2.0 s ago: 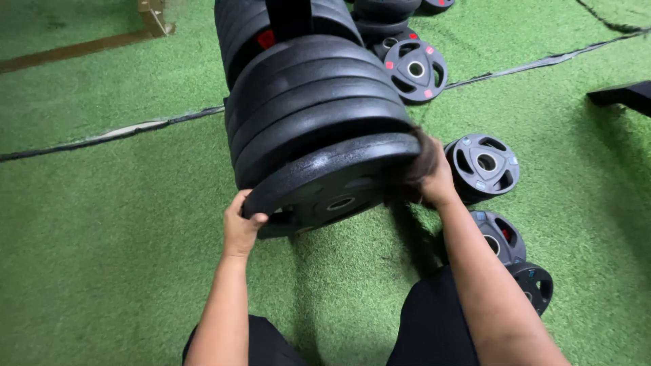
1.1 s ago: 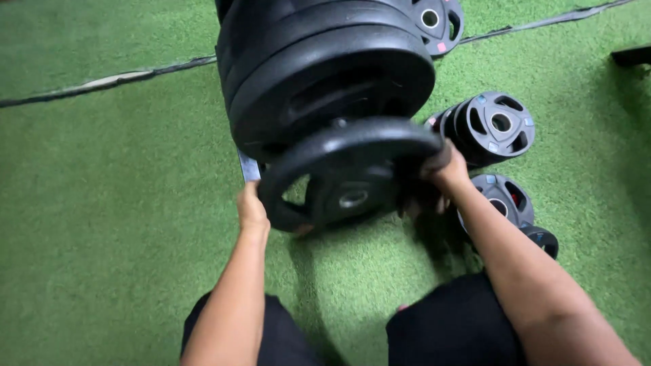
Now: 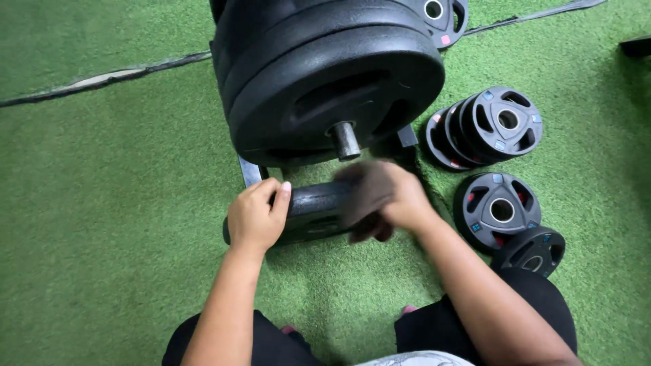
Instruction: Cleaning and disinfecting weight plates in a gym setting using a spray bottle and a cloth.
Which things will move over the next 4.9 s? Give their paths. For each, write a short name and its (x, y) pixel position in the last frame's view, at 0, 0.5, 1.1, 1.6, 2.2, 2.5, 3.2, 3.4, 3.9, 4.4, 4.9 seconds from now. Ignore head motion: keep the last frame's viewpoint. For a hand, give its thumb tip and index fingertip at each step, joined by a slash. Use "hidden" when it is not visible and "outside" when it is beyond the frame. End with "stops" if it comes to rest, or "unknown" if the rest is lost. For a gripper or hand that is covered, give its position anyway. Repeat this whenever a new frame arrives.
large black weight plate: (315, 213) (294, 210) (285, 208) (292, 213) (288, 212) (306, 205) (297, 201) (296, 201) (301, 202) (303, 204) (305, 198)
brown cloth: (366, 196) (325, 193) (353, 195) (307, 197) (268, 198) (284, 184) (321, 200) (301, 208) (343, 196) (403, 229) (397, 244)
left hand: (287, 183)/(280, 195) (267, 183)/(266, 180) (254, 180)/(255, 169) (261, 189)/(266, 189) (228, 187)/(244, 200) (232, 187)/(236, 196) (242, 178)/(245, 188) (239, 178)/(246, 184) (248, 178)/(251, 186) (264, 203)/(253, 187) (203, 210)/(221, 207)
right hand: (365, 200)/(357, 172) (328, 201)/(325, 163) (338, 194)/(347, 165) (328, 178)/(322, 166) (285, 206)/(285, 190) (286, 228)/(265, 212) (307, 227)/(302, 214) (291, 240)/(298, 210) (359, 216)/(355, 190) (412, 216)/(410, 178) (387, 151)/(377, 160)

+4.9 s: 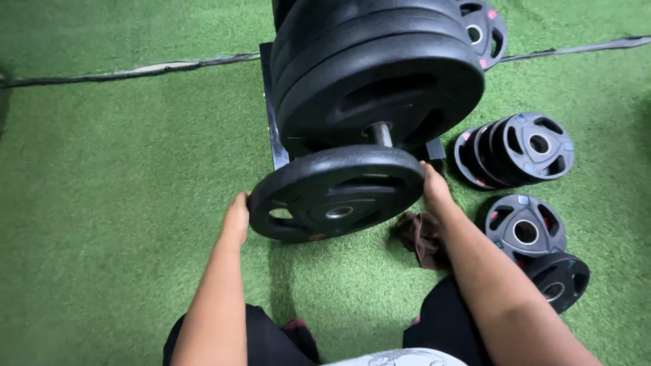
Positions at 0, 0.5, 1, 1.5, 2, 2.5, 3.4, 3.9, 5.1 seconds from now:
large black weight plate: (338, 196) (328, 211) (352, 213) (349, 208) (368, 207) (373, 212) (364, 230) (364, 233) (368, 249)
left hand: (241, 193)/(257, 193) (241, 205)/(247, 210) (277, 197)/(287, 210) (294, 234)/(283, 213) (312, 220)/(299, 205) (315, 219)/(306, 200) (341, 226)/(331, 247) (340, 228)/(335, 250) (358, 259)/(338, 254)
right hand: (424, 163)/(411, 171) (393, 194)/(394, 173) (423, 213)/(417, 183) (408, 195)/(414, 167) (439, 188)/(443, 169) (435, 200)/(443, 177) (432, 235)/(418, 205) (438, 233)/(394, 204) (398, 253)/(413, 246)

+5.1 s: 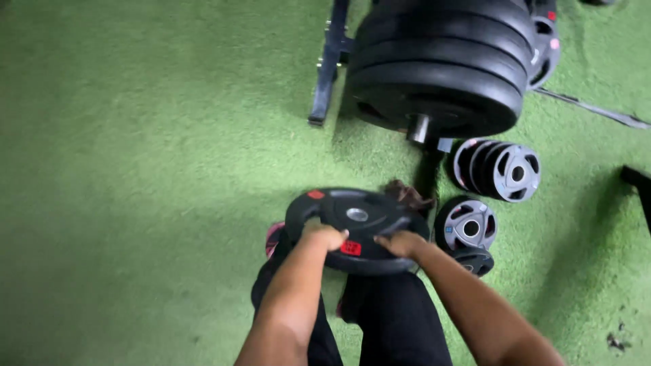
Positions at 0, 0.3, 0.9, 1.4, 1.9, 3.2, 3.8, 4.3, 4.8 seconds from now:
large black weight plate: (356, 226) (360, 262) (358, 243) (377, 147) (426, 108) (412, 93) (410, 98) (413, 98) (409, 102)
left hand: (347, 231)/(333, 219) (353, 260)/(343, 252) (341, 253)/(312, 251) (343, 158)/(324, 159) (397, 125)/(375, 139) (388, 92)/(380, 104) (393, 75)/(383, 77) (395, 71)/(388, 77) (348, 91)/(326, 84)
right hand: (376, 239)/(388, 236) (382, 269)/(396, 277) (395, 279)/(410, 281) (417, 185)/(428, 197) (456, 166)/(463, 183) (450, 133)/(448, 142) (448, 145)/(445, 148) (452, 142)/(449, 146) (469, 150)/(465, 136)

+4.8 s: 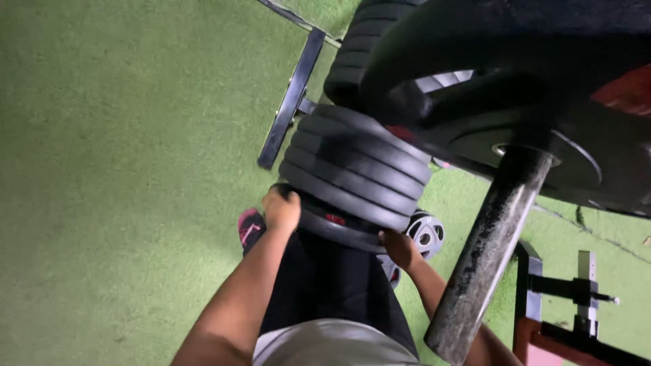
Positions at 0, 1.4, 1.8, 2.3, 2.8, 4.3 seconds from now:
brown cloth: (342, 261) (342, 261) (342, 261) (342, 261) (336, 263) (425, 247)
left hand: (297, 193)/(282, 180) (300, 187)/(292, 183) (369, 236)/(367, 195) (368, 232)/(369, 189) (375, 239)/(377, 201) (364, 244)/(371, 222)
right hand: (383, 237)/(383, 225) (382, 228)/(413, 234) (381, 238)/(411, 244) (393, 230)/(412, 231) (346, 251)/(350, 248) (426, 199)/(429, 191)

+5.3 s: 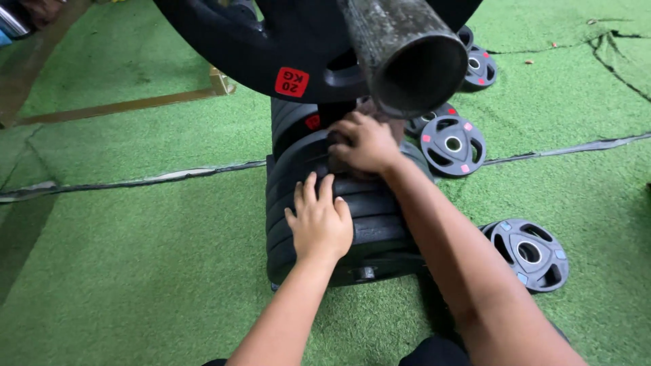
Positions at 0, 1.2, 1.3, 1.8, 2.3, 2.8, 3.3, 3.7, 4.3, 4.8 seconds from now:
brown cloth: (366, 137) hidden hidden (452, 202) (411, 176) (289, 191) (343, 186) (262, 202) (319, 123) (272, 264)
left hand: (340, 201)/(327, 177) (343, 189)/(326, 166) (343, 188)/(326, 165) (336, 195)/(319, 172) (323, 194)/(311, 175) (256, 204)/(250, 177) (374, 198)/(380, 172) (271, 196)/(255, 187) (354, 120)/(356, 116) (280, 231)/(292, 226)
right hand: (335, 151)/(336, 127) (426, 195)/(415, 194) (422, 208)/(411, 206) (447, 202)/(436, 191) (434, 212)/(431, 188) (274, 226)/(265, 202) (412, 189)/(419, 179) (397, 188)/(408, 176) (391, 194)/(398, 180) (386, 193)/(395, 175)

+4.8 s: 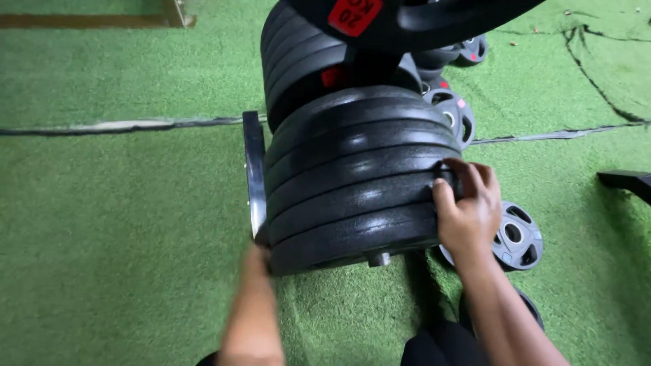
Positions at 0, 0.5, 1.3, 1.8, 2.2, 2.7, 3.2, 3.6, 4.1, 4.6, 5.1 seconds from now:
brown cloth: (261, 239) (255, 244) (272, 253) (341, 255) (351, 250) (447, 259) (525, 225) (512, 230) (478, 224) (344, 267) (354, 294)
left hand: (271, 203)/(282, 198) (254, 227)/(259, 207) (257, 248)/(263, 232) (326, 245)/(331, 244) (340, 254)/(347, 247) (420, 278)/(406, 283) (443, 266)/(438, 200) (440, 258)/(438, 196) (433, 242)/(438, 204) (432, 238)/(436, 200) (424, 234)/(422, 196)
right hand: (439, 181)/(447, 161) (439, 183)/(446, 164) (418, 194)/(439, 168) (397, 198)/(420, 168) (452, 236)/(472, 209) (425, 292)/(438, 255) (503, 236)/(538, 224) (477, 242)/(514, 229) (466, 222)/(475, 217) (366, 241)/(359, 243) (367, 249)/(350, 246)

